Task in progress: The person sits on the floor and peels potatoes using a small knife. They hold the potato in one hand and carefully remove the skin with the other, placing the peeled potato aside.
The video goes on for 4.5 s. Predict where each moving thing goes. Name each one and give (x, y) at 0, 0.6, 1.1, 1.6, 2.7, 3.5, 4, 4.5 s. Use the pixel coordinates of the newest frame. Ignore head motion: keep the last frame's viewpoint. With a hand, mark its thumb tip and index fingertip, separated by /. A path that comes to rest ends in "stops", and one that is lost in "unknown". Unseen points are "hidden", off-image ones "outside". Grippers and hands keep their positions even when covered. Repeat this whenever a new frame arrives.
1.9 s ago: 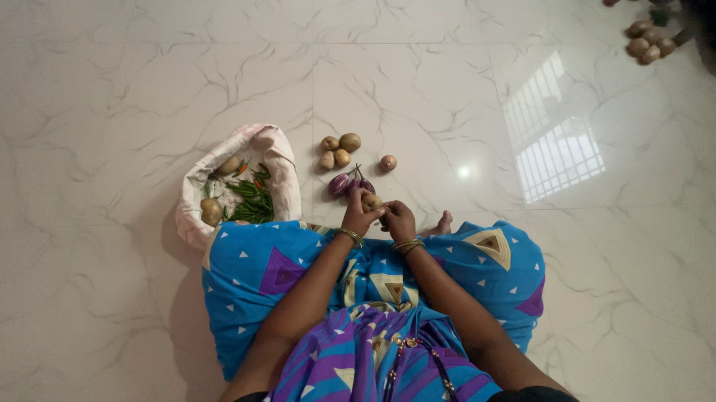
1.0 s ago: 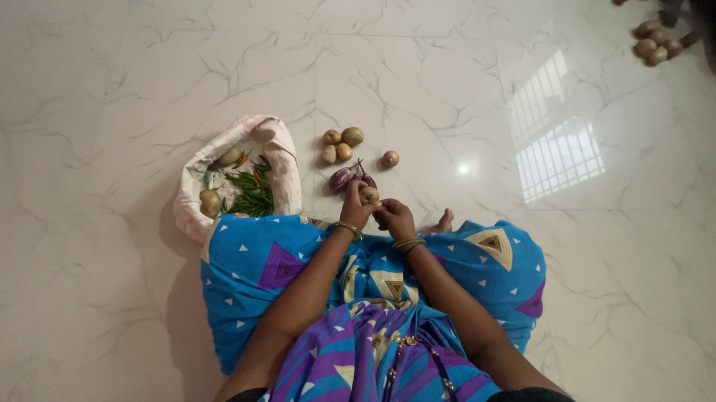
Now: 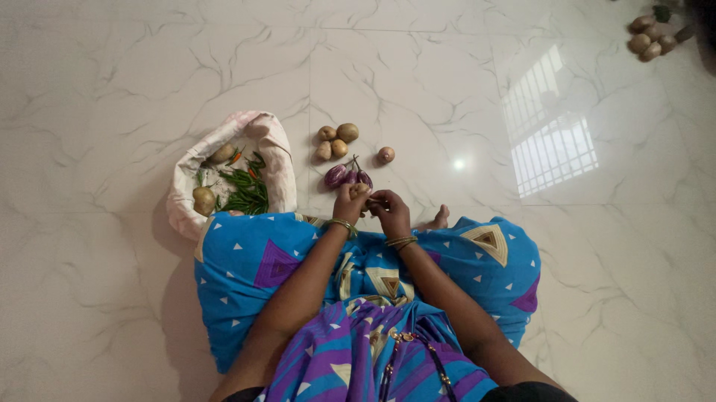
brown potato: (360, 193) (362, 200) (369, 205) (374, 207) (362, 196) (370, 198) (369, 201) (362, 199)
small knife: (371, 200) (371, 201) (379, 193) (388, 192) (375, 196) (386, 191) (382, 194) (378, 193)
left hand: (372, 187)/(361, 185) (365, 181)/(359, 184) (375, 189)/(361, 188) (382, 200)/(376, 198) (361, 180)/(364, 185) (369, 179)/(370, 187) (368, 178)/(369, 185) (360, 179)/(362, 190)
right hand: (373, 206)/(373, 197) (373, 206)/(373, 197) (382, 197)/(382, 191) (385, 192)/(386, 187) (373, 200)/(372, 193) (384, 193)/(385, 187) (381, 197)/(380, 187) (375, 197)/(374, 189)

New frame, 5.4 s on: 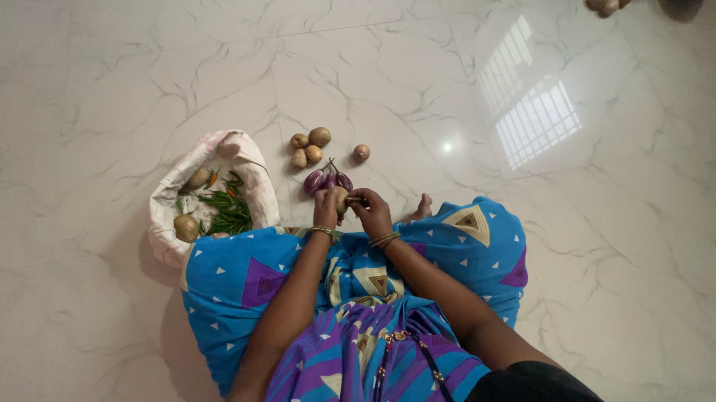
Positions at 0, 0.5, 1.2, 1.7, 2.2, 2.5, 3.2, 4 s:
left hand: (332, 185)/(335, 190) (334, 188)/(336, 193) (336, 190)/(345, 197) (336, 187)/(349, 199) (333, 183)/(345, 199) (329, 184)/(342, 196) (340, 188)/(345, 195) (344, 189)/(350, 196)

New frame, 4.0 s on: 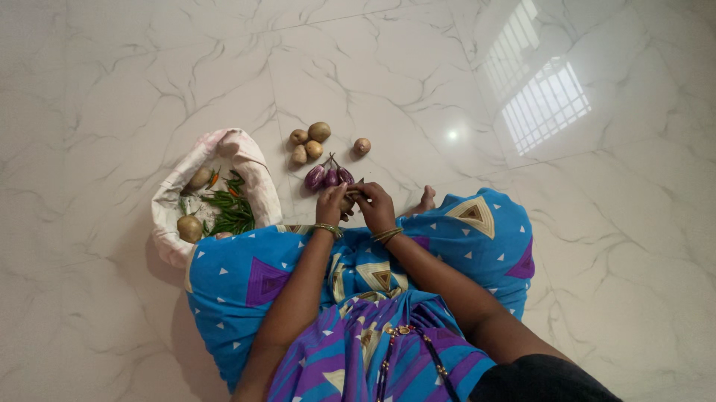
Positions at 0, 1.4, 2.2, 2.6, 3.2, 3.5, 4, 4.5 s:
small knife: (355, 190) (356, 189) (352, 191) (349, 189) (343, 199) (354, 189) (350, 196) (356, 186)
left hand: (343, 183)/(350, 190) (338, 180)/(345, 188) (333, 180)/(340, 190) (324, 177)/(337, 185) (327, 177)/(338, 188) (336, 182)/(345, 186) stops
right hand: (355, 197)/(351, 187) (354, 193)/(353, 187) (350, 197)/(348, 190) (347, 200)/(345, 192) (343, 204)/(341, 197) (352, 195)/(351, 186) (348, 201)/(344, 191) (355, 191)/(353, 185)

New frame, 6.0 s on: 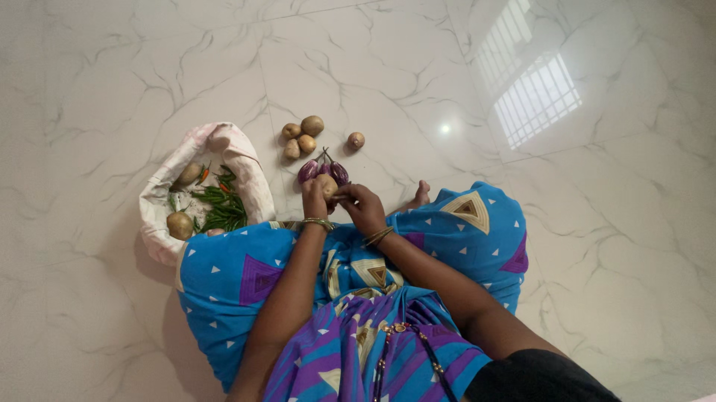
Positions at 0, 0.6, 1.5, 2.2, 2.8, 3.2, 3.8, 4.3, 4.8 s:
brown potato: (327, 186) (332, 194) (335, 192) (340, 196) (345, 198) (332, 189) (325, 185) (342, 191) (350, 196)
small knife: (341, 197) (338, 200) (350, 187) (353, 184) (356, 182) (343, 195) (347, 188) (358, 181) (360, 178)
left hand: (317, 169)/(320, 170) (324, 177)/(326, 178) (325, 175)/(332, 180) (329, 177)/(337, 181) (340, 181)/(343, 184) (329, 176)/(322, 176) (335, 182)/(317, 172) (348, 190)/(339, 178) (359, 204)/(355, 179)
right hand: (340, 201)/(338, 193) (340, 203)/(338, 195) (348, 193)/(346, 184) (351, 189)/(349, 182) (355, 187)/(352, 180) (343, 202)/(341, 192) (349, 195)/(347, 186) (357, 185)/(355, 179) (361, 184)/(360, 177)

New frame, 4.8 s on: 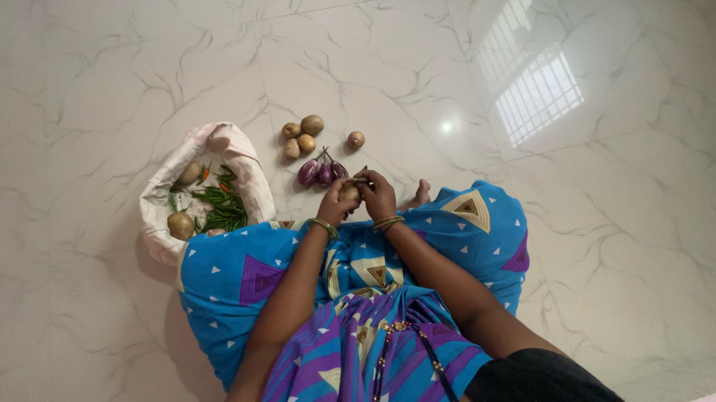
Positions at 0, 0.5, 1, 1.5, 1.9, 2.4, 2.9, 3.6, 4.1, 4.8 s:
left hand: (359, 204)/(354, 179) (357, 202)/(345, 177) (354, 196)/(338, 176) (349, 199)/(336, 181) (347, 198)/(338, 178) (349, 199)/(340, 178) (354, 202)/(342, 172) (351, 198)/(333, 164) (359, 205)/(344, 170) (346, 198)/(326, 165)
right hand: (360, 183)/(358, 176) (358, 184)/(357, 177) (351, 193)/(348, 184) stops

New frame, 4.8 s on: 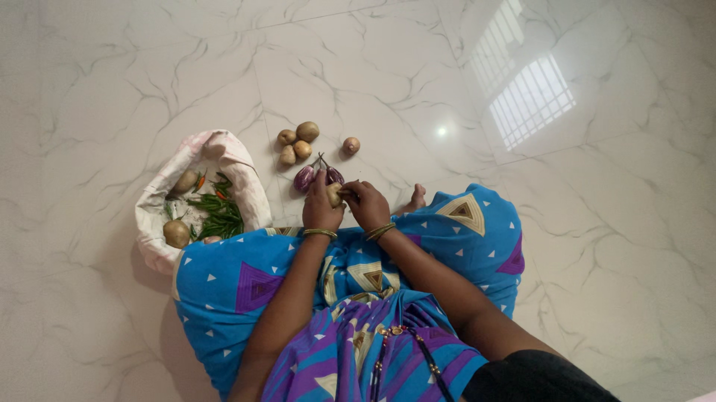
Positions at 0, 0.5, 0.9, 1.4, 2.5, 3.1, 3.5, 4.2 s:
left hand: (343, 202)/(323, 170) (342, 202)/(320, 167) (351, 211)/(338, 175) (351, 205)/(332, 170) (343, 198)/(321, 168) (342, 202)/(325, 167) (347, 208)/(333, 173) (342, 199)/(320, 165)

